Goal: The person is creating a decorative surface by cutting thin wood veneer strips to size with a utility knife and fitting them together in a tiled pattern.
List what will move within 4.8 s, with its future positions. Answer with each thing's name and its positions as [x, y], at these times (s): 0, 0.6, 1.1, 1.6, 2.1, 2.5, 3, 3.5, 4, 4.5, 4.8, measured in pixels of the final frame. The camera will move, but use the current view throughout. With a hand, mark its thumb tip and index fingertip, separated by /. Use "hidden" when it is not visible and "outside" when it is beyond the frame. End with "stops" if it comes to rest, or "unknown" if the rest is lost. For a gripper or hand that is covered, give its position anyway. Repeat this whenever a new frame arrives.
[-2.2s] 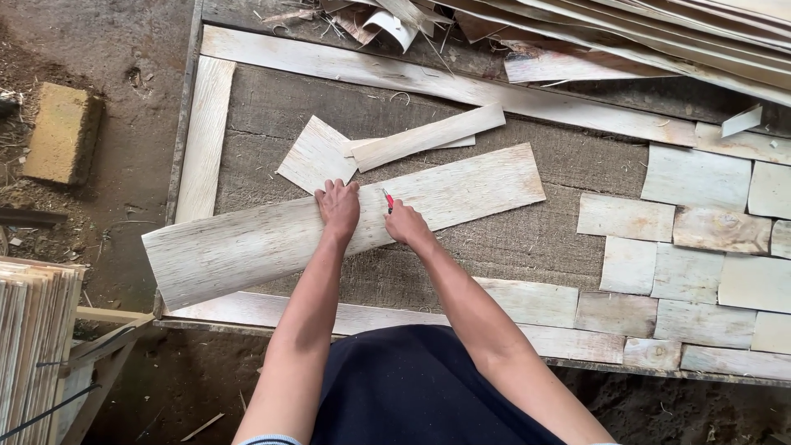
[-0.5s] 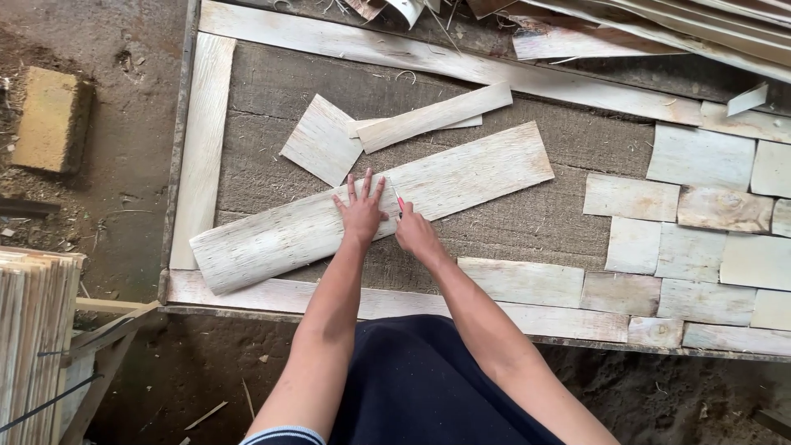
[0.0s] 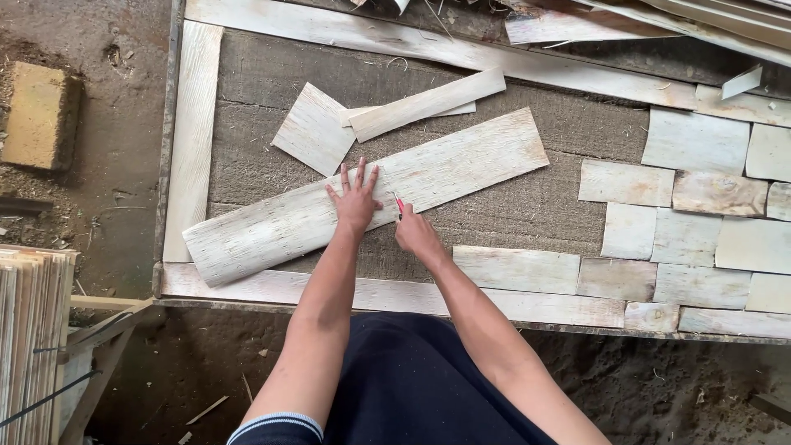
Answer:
red utility knife: [399, 205] [407, 225] [421, 241] [456, 249] [411, 202] [391, 177] [386, 174] [387, 173] [391, 187] [437, 239] [476, 250]
left hand: [383, 208]/[378, 168] [383, 207]/[378, 168] [383, 204]/[375, 162] [392, 174]/[389, 169] [376, 215]/[372, 178] [378, 218]/[372, 176] [377, 217]/[373, 176] [378, 217]/[373, 175] [378, 216]/[373, 176] [405, 199]/[388, 156] [407, 195]/[397, 157]
right hand: [397, 223]/[401, 220] [402, 245]/[409, 241] [409, 250]/[419, 254] [445, 235]/[445, 236] [400, 208]/[407, 213] [381, 186]/[392, 187] [380, 184]/[390, 184] [382, 183]/[391, 183] [383, 200]/[392, 198] [426, 245]/[433, 244] [464, 249]/[468, 251]

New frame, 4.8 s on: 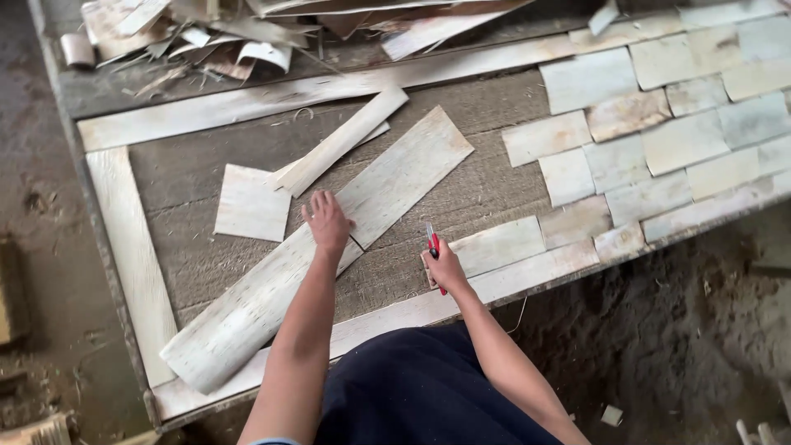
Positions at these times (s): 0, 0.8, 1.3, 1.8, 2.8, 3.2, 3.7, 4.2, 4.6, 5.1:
red utility knife: [434, 250] [546, 209] [579, 182] [541, 175] [491, 195] [494, 210] [490, 214] [497, 211] [507, 204] [481, 181]
long wide speckled veneer sheet: [319, 247] [249, 310] stops
rectangular veneer piece with brown end: hidden [397, 192] [455, 187] [420, 191] [412, 206] [408, 214] [407, 215] [406, 214] [414, 203] [388, 174]
medium-width pale veneer strip: [344, 141] [344, 141] [344, 141] [344, 141] [340, 142] [345, 141] [261, 125] [181, 164] stops
narrow pale veneer strip: [349, 150] [349, 150] [349, 150] [349, 150] [349, 150] [349, 150] [349, 150] [334, 149] [299, 121] [327, 163]
left hand: [355, 225]/[331, 195] [330, 203]/[331, 200] [392, 199]/[378, 191] [369, 204]/[347, 192] [297, 211]/[284, 192] [306, 191]/[294, 169] [270, 209]/[244, 197] [301, 186]/[291, 166] [289, 183]/[283, 177] [356, 213]/[348, 205]
right hand: [423, 254]/[428, 254] [533, 199]/[531, 198] [560, 187]/[562, 176] [526, 183]/[523, 174] [470, 209]/[495, 196] [475, 212]/[492, 207] [474, 211]/[482, 209] [484, 207]/[490, 205] [495, 198]/[500, 196] [468, 184]/[472, 176]

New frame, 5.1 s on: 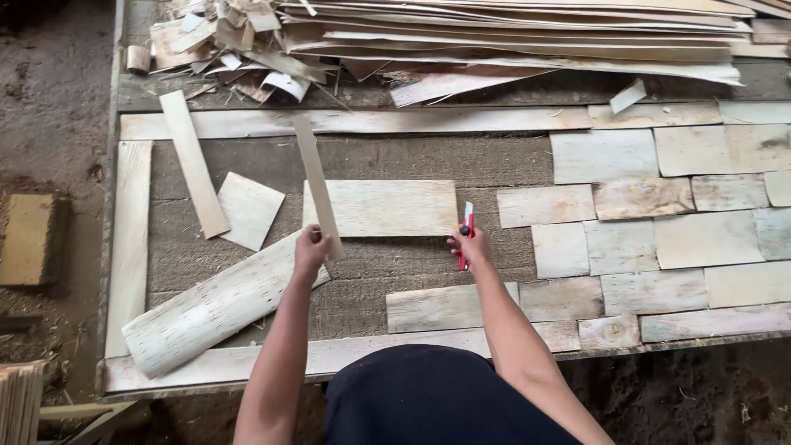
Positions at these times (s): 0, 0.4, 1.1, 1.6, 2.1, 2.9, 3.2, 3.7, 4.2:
narrow pale veneer strip: [316, 185] [410, 198] [437, 202] stops
left hand: [332, 237]/[328, 228] [416, 241]/[410, 232] [437, 224]/[435, 196] [437, 228]/[437, 195] [442, 225]/[442, 198] stops
right hand: [452, 233]/[459, 226] [441, 237]/[449, 234] [447, 242]/[453, 239] [435, 249]/[454, 238] [436, 249]/[450, 240] stops

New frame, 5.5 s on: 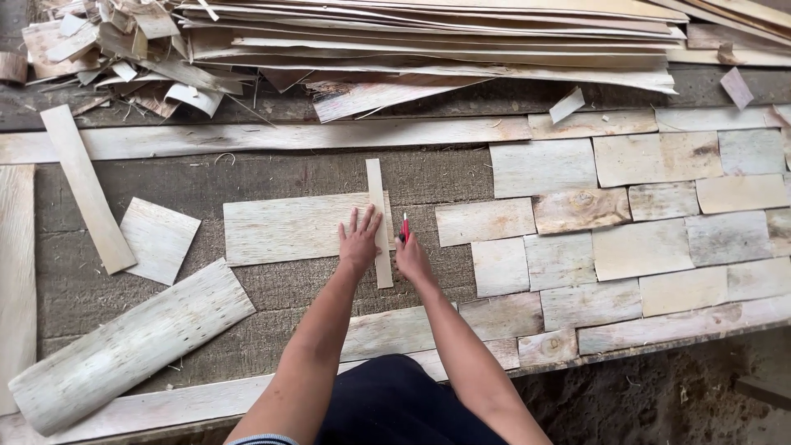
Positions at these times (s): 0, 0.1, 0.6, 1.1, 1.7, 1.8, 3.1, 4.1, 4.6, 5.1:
red utility knife: [405, 231] [402, 221] [387, 206] [388, 234] [403, 273] [408, 257] [389, 203] [405, 250] [395, 208] [388, 201]
right hand: [396, 240]/[402, 241] [394, 232]/[402, 232] [377, 222]/[389, 224] [375, 250]/[387, 251] [396, 277]/[401, 280] [397, 269]/[403, 271] [380, 215]/[387, 218] [392, 262]/[401, 262] [386, 223]/[394, 221] [380, 218]/[387, 217]

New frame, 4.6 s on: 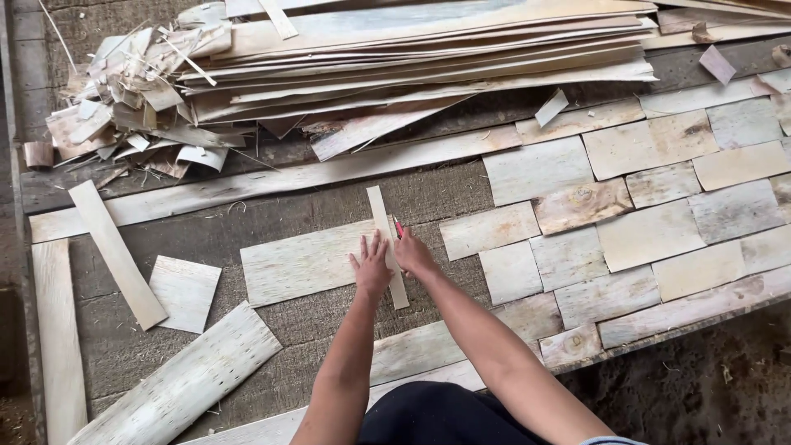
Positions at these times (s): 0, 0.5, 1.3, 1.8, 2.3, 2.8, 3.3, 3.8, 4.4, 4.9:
red utility knife: [399, 230] [392, 224] [405, 270] [415, 280] [398, 230] [394, 225] [403, 262] [412, 287] [394, 227] [393, 226]
right hand: [393, 245]/[401, 243] [387, 241]/[393, 239] [399, 282]/[408, 279] [408, 288]/[413, 291] [393, 242]/[401, 243] [384, 239]/[393, 239] [397, 273]/[406, 273] [408, 292]/[414, 295] [389, 238]/[398, 238] [386, 237]/[395, 238]

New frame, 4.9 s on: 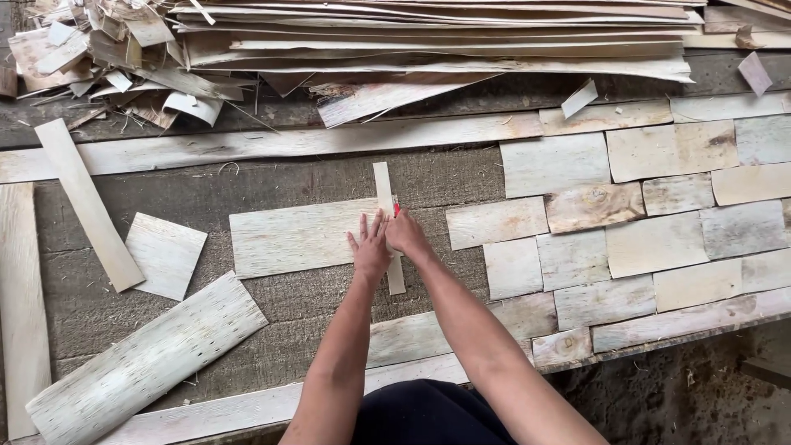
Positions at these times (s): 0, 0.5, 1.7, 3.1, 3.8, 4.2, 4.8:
red utility knife: [397, 210] [403, 254] [440, 316] [431, 325] [405, 322] [390, 335] [391, 338]
rectangular veneer piece with brown end: [314, 237] [315, 236] [318, 242] [318, 235] [298, 328] [264, 362] [271, 373]
narrow pale veneer strip: [388, 227] [387, 226] [363, 222] [216, 255] stops
left hand: [392, 258]/[389, 219] [391, 257]/[389, 218] [359, 278]/[344, 258] [235, 263]/[228, 261] [208, 333]/[182, 330] [334, 297]/[324, 300] [348, 320]/[334, 327]
right hand: [389, 222]/[398, 222] [397, 265]/[404, 265] [431, 307]/[431, 312] [418, 319]/[417, 315] [382, 320]/[387, 313] [367, 333]/[372, 326] [365, 331]/[371, 329]

